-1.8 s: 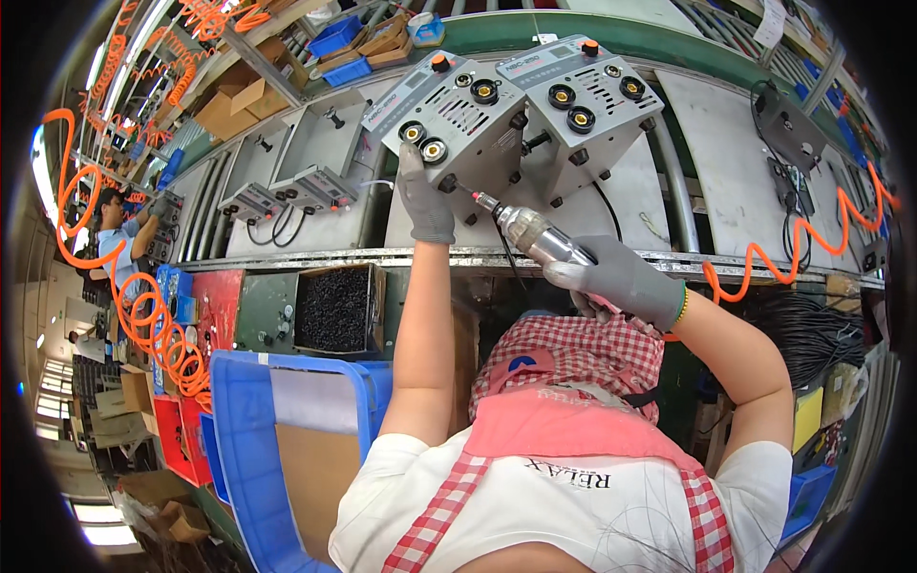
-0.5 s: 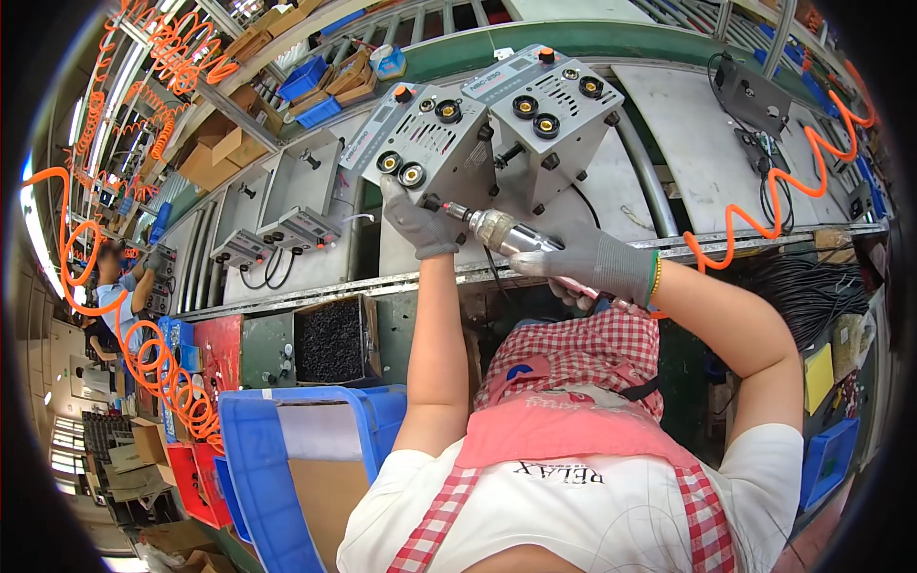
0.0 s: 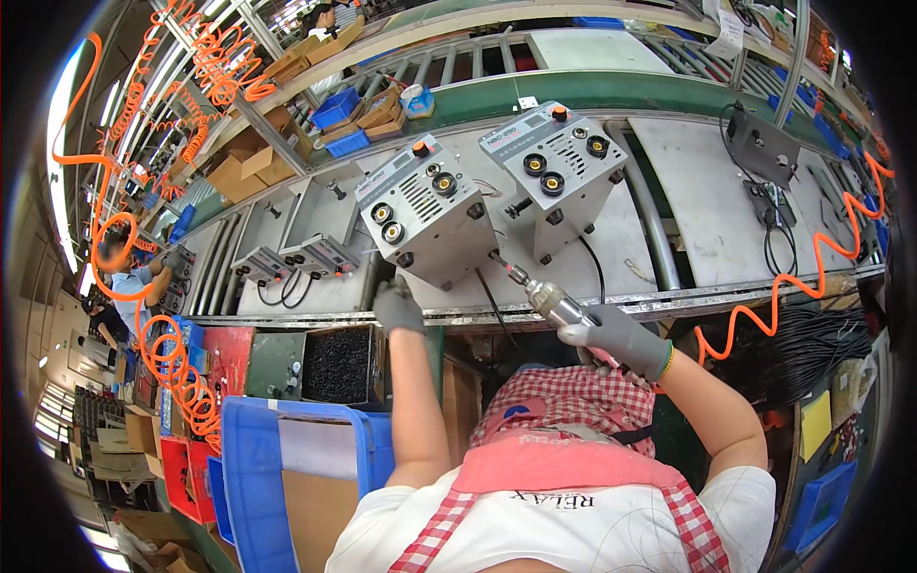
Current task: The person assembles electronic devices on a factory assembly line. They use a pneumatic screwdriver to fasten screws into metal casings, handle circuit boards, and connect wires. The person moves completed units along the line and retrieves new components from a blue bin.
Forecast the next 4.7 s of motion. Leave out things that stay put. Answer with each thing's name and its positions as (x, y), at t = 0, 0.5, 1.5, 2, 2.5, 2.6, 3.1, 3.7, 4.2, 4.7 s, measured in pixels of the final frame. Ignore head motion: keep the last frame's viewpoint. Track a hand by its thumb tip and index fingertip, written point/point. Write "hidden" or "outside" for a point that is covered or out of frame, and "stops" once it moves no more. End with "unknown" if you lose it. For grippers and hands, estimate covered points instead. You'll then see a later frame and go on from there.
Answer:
silver pneumatic screwdriver: (567, 312) (553, 330) (558, 282) (547, 270) (549, 259) (550, 256) (545, 250) (545, 254) (592, 311) (600, 315)
light gray welder casing with cord: (427, 212) (427, 212) (427, 212) (442, 223) (439, 229) (439, 229) (437, 225) (439, 222) (419, 221) (419, 221)
left hand: (394, 282)/(389, 271) (456, 272)/(468, 266) (458, 159)/(446, 179) (470, 140)/(449, 148) (460, 144)/(443, 151) (460, 144)/(442, 151) (459, 144)/(441, 149) (458, 143)/(440, 146) (388, 198)/(389, 177) (344, 348)/(337, 345)
right hand: (561, 335)/(564, 336) (548, 352)/(556, 352) (553, 287)/(566, 315) (537, 284)/(557, 311) (538, 273)/(558, 292) (539, 272)/(559, 289) (534, 265)/(558, 280) (532, 261)/(554, 282) (592, 328)/(597, 334) (611, 328)/(613, 333)

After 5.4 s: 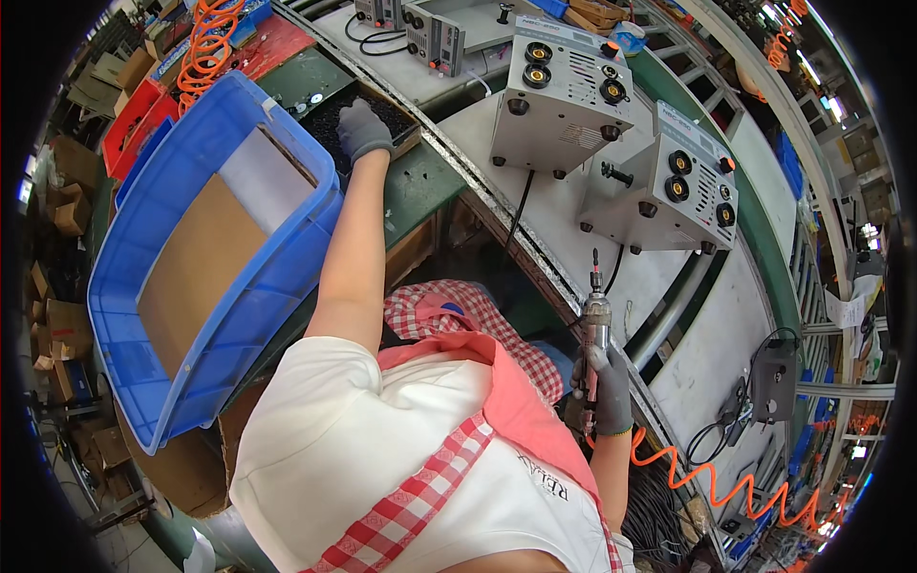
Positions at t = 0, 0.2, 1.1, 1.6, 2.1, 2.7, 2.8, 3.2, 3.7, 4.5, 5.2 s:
silver pneumatic screwdriver: (596, 332) (596, 332) (586, 342) (585, 343) (587, 345) (593, 336) (590, 337) (590, 343) (617, 338) (637, 315) (626, 319)
light gray welder casing with cord: (671, 189) (671, 189) (671, 189) (671, 189) (671, 189) (671, 189) (671, 189) (671, 189) (671, 189) (686, 188) (690, 186)
left hand: (367, 111)/(364, 110) (368, 123)/(365, 121) (360, 121)/(360, 124) (367, 124)/(366, 125) (357, 108)/(355, 109) (555, 177)/(561, 189) (581, 202)/(582, 218) (595, 226)/(592, 242) (614, 192)/(608, 206) (647, 161)/(656, 183) (640, 153)/(652, 172)
right hand: (593, 347)/(585, 349) (593, 347)/(584, 347) (579, 353)/(572, 358) (577, 352)/(570, 357) (578, 355)/(572, 362) (582, 359)/(576, 355) (578, 360)/(572, 354) (579, 366)/(570, 358) (606, 356)/(593, 355) (623, 320)/(610, 339) (620, 330)/(602, 343)

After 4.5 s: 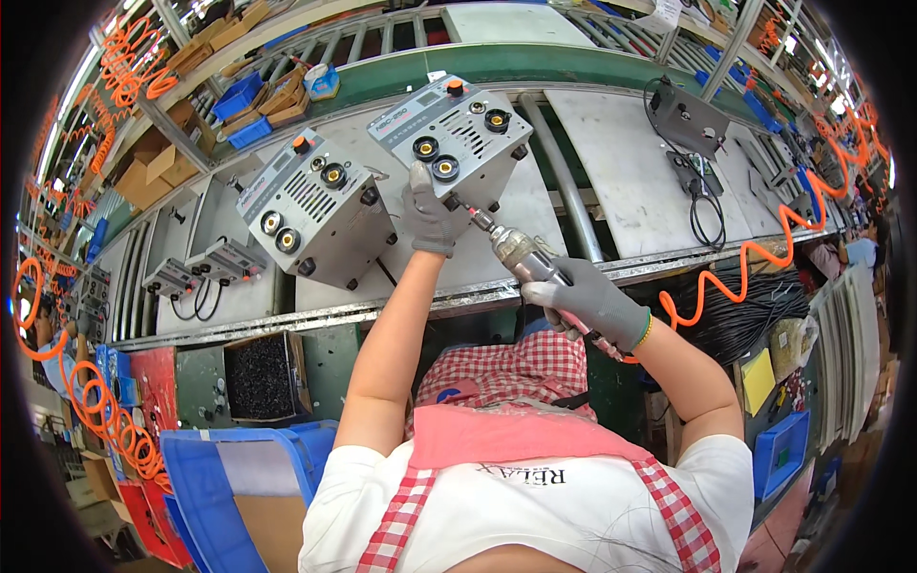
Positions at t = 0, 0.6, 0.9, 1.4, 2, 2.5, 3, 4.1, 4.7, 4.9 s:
silver pneumatic screwdriver: (533, 268) (530, 281) (545, 305) (530, 314) (532, 317) (557, 290) (595, 228) (576, 214) (577, 225) (558, 257)
light gray welder casing with cord: (456, 143) (452, 145) (454, 149) (454, 149) (454, 149) (454, 149) (455, 168) stops
left hand: (413, 166)/(440, 164) (402, 171)/(426, 165) (429, 234)/(433, 224) (437, 240)/(447, 236) (450, 250)/(464, 234) (485, 242)/(492, 234) (533, 97)/(514, 98) (516, 115)/(494, 118) (521, 114)/(499, 120) (517, 105)/(497, 107)
right hand: (527, 290)/(541, 300) (534, 297)/(539, 310) (545, 326)/(546, 328) (530, 342)/(532, 332) (532, 343)/(532, 335) (559, 311)/(553, 313) (591, 242)/(592, 256) (573, 234)/(580, 242) (576, 247)/(579, 257) (557, 283)/(562, 282)

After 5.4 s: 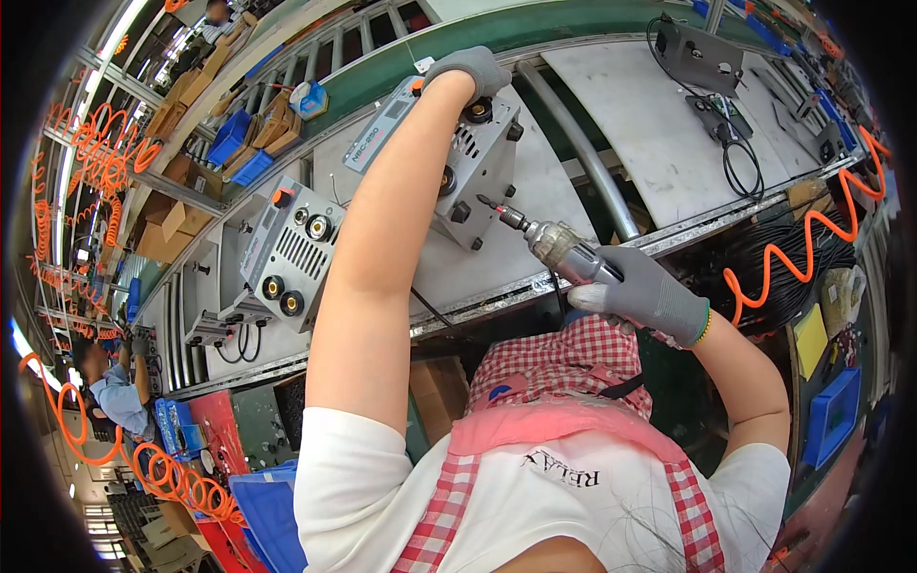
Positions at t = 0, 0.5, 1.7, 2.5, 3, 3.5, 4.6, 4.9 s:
silver pneumatic screwdriver: (576, 261) (563, 265) (580, 284) hidden hidden hidden hidden hidden
light gray welder casing with cord: (292, 255) (292, 255) (292, 255) (292, 255) (292, 255) (292, 255) (317, 260) (318, 256)
light gray welder casing with cord: (466, 165) (468, 165) (472, 158) (436, 139) (430, 172) (430, 172) (430, 172) (426, 160)
left hand: (501, 78)/(487, 76) (503, 76)/(487, 80) (509, 71)/(488, 74) (506, 78)/(504, 74) (502, 45)/(489, 46) (234, 317)/(237, 318) (273, 274)/(276, 278) (278, 265)/(278, 271)
right hand: (573, 299)/(585, 288) (564, 306)/(575, 291) (596, 325)/(607, 309) (699, 234)/(712, 234) (699, 224)/(707, 216) (546, 472)/(554, 534) (619, 527)/outside (440, 246)/(417, 244)

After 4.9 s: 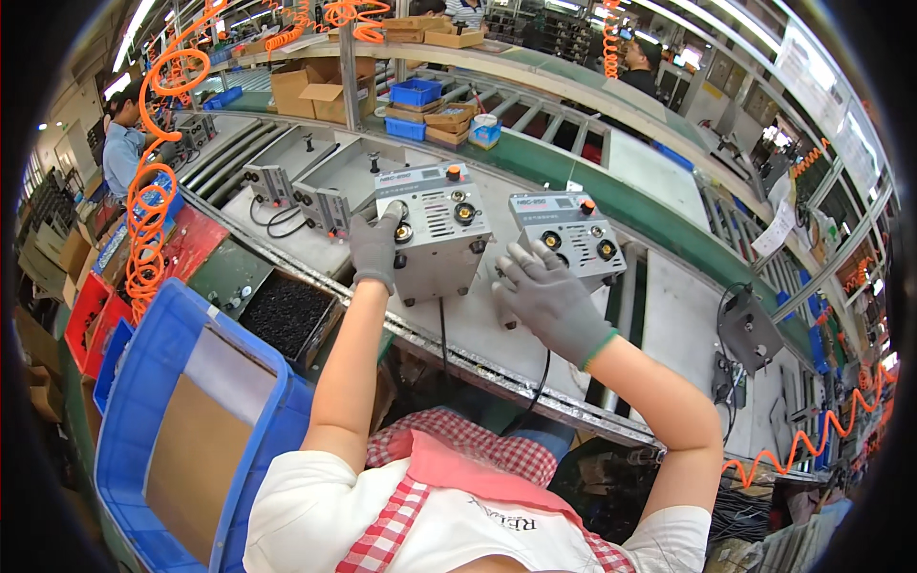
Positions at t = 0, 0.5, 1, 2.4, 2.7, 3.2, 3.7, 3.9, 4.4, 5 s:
light gray welder casing with cord: (433, 229) (466, 241) (490, 235) (474, 222) (474, 222) (474, 222) (474, 222) (474, 222) (456, 195) (523, 208)
light gray welder casing with cord: (567, 246) (597, 267) (614, 284) (572, 264) (572, 264) (572, 262) (561, 258) (546, 252) (513, 237) (319, 150)
light gray pallet board: (487, 294) (487, 294) (487, 294) (487, 294) (487, 294) (487, 294) (487, 294) (521, 243) (475, 248) (403, 216)
left hand: (397, 205)/(385, 208) (497, 219)/(477, 206) (454, 268)/(471, 255) (457, 364)/(458, 359) (483, 320)/(481, 313) (487, 319)/(487, 305) (499, 365)/(508, 347) (551, 383)/(557, 359) (533, 363)/(542, 335) (451, 318)/(445, 299)
right hand: (524, 298)/(514, 284) (602, 279)/(615, 273) (578, 274)/(589, 278) (492, 398)/(494, 385) (586, 266)/(577, 262) (578, 284)/(591, 269) (574, 286)/(580, 288) (560, 283)/(568, 283) (653, 391)/(675, 395) (646, 404)/(654, 411)

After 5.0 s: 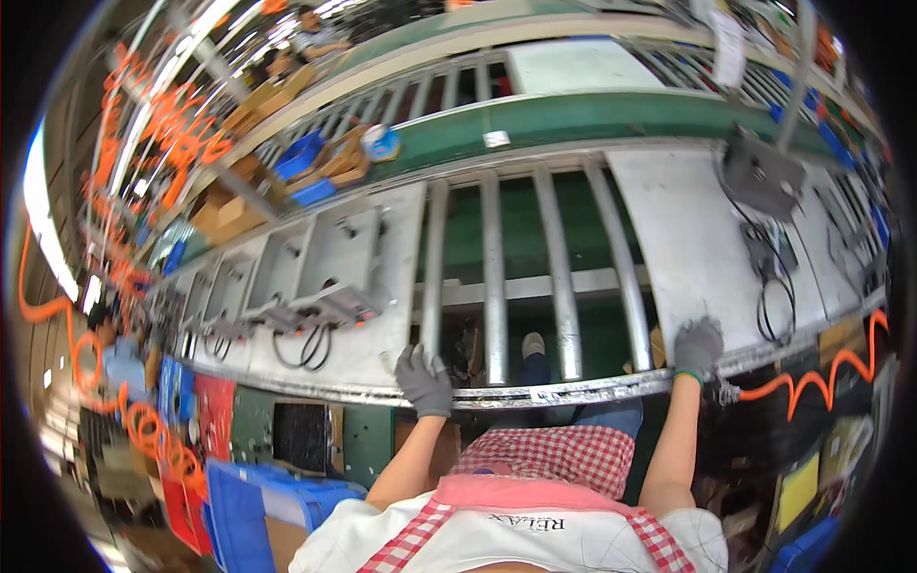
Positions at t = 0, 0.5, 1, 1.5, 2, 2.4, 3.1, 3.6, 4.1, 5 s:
light gray pallet board: (332, 298) (273, 307) stops
light gray pallet board: (709, 251) (664, 263) (591, 295) (526, 291) (487, 288) stops
dark gray metal chassis with cord: (762, 175) (762, 175) (762, 175) (762, 175) (762, 175) (557, 185) (547, 190) (532, 200) (458, 272) (429, 316)
dark front panel with circuit board: (768, 249) (768, 249) (768, 249) (572, 269) (570, 300) (580, 307) (605, 337) (603, 318) (581, 334) (561, 359)
left hand: (432, 361)/(416, 348) (422, 358)/(411, 350) (448, 367)/(444, 355) (466, 373)/(463, 363) (507, 292)/(507, 289) (574, 232)/(580, 223) (562, 245)/(573, 232) (559, 253)/(561, 246) (451, 292)/(438, 285) (489, 380)/(510, 348)
right hand: (687, 323)/(700, 324) (611, 330)/(634, 320) (504, 371)/(510, 363) (614, 283)/(624, 273) (589, 340)/(609, 312) (590, 358)/(599, 339) (613, 383)/(616, 374) (657, 358)/(676, 324) (609, 350)/(595, 340) (614, 261)/(576, 276)

